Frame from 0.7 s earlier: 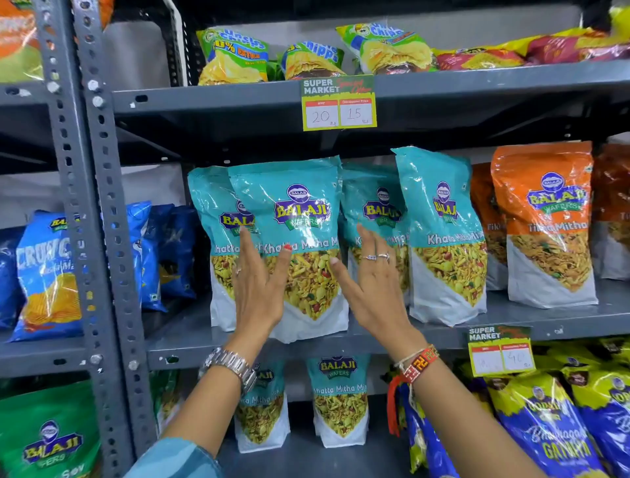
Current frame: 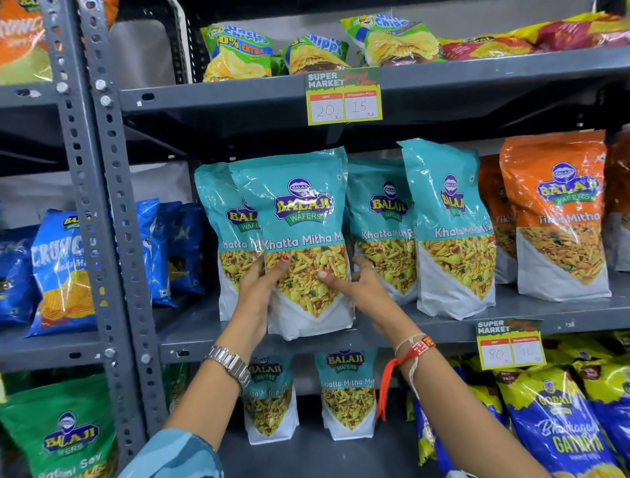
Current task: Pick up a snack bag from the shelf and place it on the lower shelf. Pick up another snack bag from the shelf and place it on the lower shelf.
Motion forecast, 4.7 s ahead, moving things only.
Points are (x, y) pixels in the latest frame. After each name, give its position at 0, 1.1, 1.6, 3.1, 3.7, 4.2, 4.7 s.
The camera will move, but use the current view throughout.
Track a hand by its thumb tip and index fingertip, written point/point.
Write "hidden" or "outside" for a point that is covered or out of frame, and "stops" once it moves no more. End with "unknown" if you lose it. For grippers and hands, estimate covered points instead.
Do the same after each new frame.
teal Balaji snack bag: (297, 243) (264, 444) (248, 439) (260, 424) stops
teal Balaji snack bag: (453, 229) (453, 229) (453, 229) (444, 225) (407, 232) (376, 382) (370, 432)
left hand: (292, 260)/(281, 247) outside/(237, 451) (234, 468)/(228, 443) (462, 246)/(420, 232) (392, 275)/(376, 259) (349, 436)/(332, 399) (344, 459)/(335, 421)
right hand: (313, 273)/(349, 257) outside/(288, 450) (246, 477)/(270, 448) (471, 258)/(473, 256) (440, 296)/(459, 266) (377, 467)/(408, 410) outside/(392, 452)

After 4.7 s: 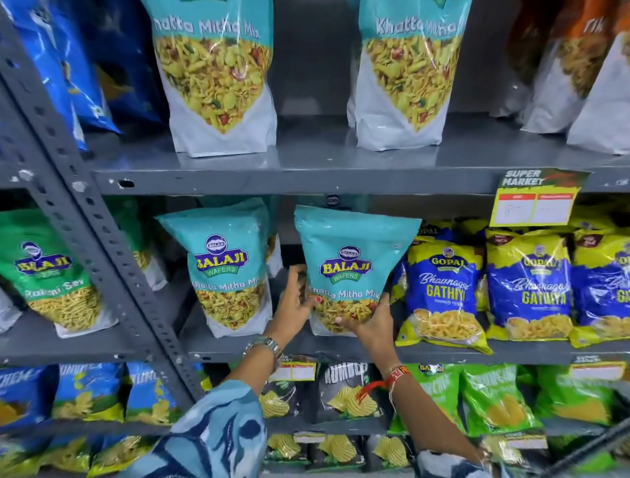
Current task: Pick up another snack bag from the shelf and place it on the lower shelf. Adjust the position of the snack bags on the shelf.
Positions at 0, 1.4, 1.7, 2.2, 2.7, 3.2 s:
teal Balaji snack bag: (409, 44) (416, 17) (419, 19) (423, 5) outside outside
teal Balaji snack bag: (213, 44) (213, 44) (213, 44) (213, 44) (251, 20) (202, 33)
left hand: (320, 297)/(313, 267) (384, 37)/(349, 37) (387, 49)/(367, 56) (359, 52)/(335, 51) (224, 40)/(183, 41) (150, 65)/(193, 74)
right hand: (336, 320)/(366, 294) (428, 78)/(463, 62) (408, 113)/(450, 88) (402, 102)/(462, 54) (280, 121)/(322, 83) (210, 134)/(259, 103)

